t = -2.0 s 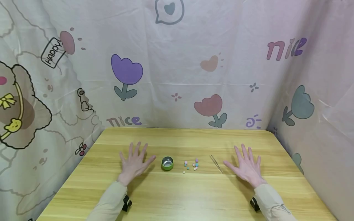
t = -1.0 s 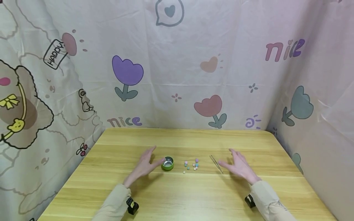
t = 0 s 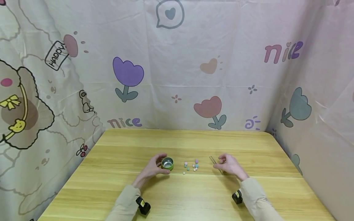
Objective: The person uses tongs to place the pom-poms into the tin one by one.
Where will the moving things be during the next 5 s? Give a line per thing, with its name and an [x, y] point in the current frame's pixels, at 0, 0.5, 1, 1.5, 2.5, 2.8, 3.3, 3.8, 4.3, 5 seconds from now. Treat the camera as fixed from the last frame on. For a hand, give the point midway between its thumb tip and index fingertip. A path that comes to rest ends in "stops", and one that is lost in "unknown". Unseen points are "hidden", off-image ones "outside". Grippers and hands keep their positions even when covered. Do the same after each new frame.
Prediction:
thin metal tongs: [216, 165] [216, 164] [215, 164] [215, 164] [215, 162] [215, 161] [215, 159] [214, 158] [212, 164] [208, 169]
right hand: [214, 165] [212, 166] [213, 166] [212, 167] [213, 166] [213, 166] [213, 164] [213, 163] [210, 167] [205, 173]

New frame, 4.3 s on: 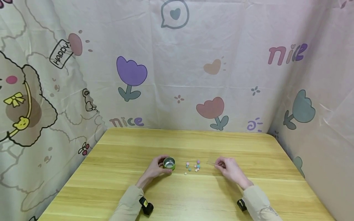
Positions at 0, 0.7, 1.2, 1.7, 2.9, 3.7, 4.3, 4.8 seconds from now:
thin metal tongs: [215, 165] [210, 170] [206, 170] [205, 169] [205, 168] [203, 167] [195, 165] [187, 165]
small white pom-pom: [196, 171] [196, 171] [196, 171] [196, 170] [196, 169] [194, 167] [186, 164] [178, 165]
right hand: [212, 168] [207, 173] [204, 174] [202, 174] [202, 172] [199, 171] [191, 169] [184, 169]

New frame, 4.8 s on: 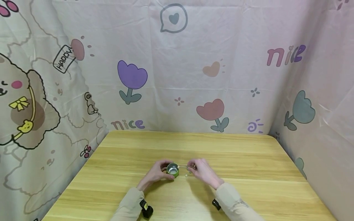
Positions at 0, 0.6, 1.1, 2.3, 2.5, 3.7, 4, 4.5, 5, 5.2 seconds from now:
thin metal tongs: [187, 166] [185, 167] [185, 167] [191, 168] [195, 168] [207, 169] stops
right hand: [184, 170] [181, 171] [182, 171] [189, 173] [192, 173] [204, 174] stops

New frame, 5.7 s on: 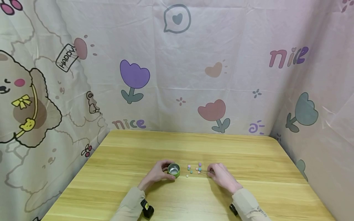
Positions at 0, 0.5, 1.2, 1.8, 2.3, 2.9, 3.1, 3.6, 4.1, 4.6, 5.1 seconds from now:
thin metal tongs: [208, 171] [207, 171] [205, 171] [204, 170] [204, 170] [200, 169] [198, 169] [192, 166] [188, 166] stops
small pink pom-pom: [199, 172] [198, 172] [196, 172] [195, 171] [195, 171] [191, 169] [189, 169] [184, 167] [179, 167] [177, 168] hidden
right hand: [205, 176] [204, 176] [201, 175] [201, 175] [201, 175] [198, 172] [195, 173] [189, 171] [184, 170] stops

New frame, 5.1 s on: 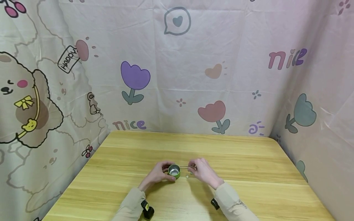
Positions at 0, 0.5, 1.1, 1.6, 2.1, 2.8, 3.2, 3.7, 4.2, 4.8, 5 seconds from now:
thin metal tongs: [188, 167] [191, 169] [196, 170] [197, 172] stops
right hand: [185, 171] [188, 173] [193, 175] [194, 177] stops

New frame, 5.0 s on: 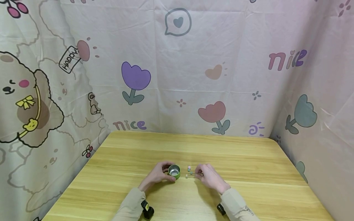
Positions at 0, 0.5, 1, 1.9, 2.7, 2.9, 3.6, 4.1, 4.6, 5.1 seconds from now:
thin metal tongs: [195, 174] [193, 172] [190, 170] [186, 168] [186, 168] [187, 168] [196, 168] [202, 167] [208, 168] [209, 169]
small pale yellow pom-pom: [186, 176] [185, 173] [181, 171] [178, 170] hidden hidden hidden hidden hidden hidden
right hand: [192, 178] [190, 176] [187, 174] [183, 172] [183, 172] [184, 172] [192, 172] [199, 172] [205, 173] [206, 173]

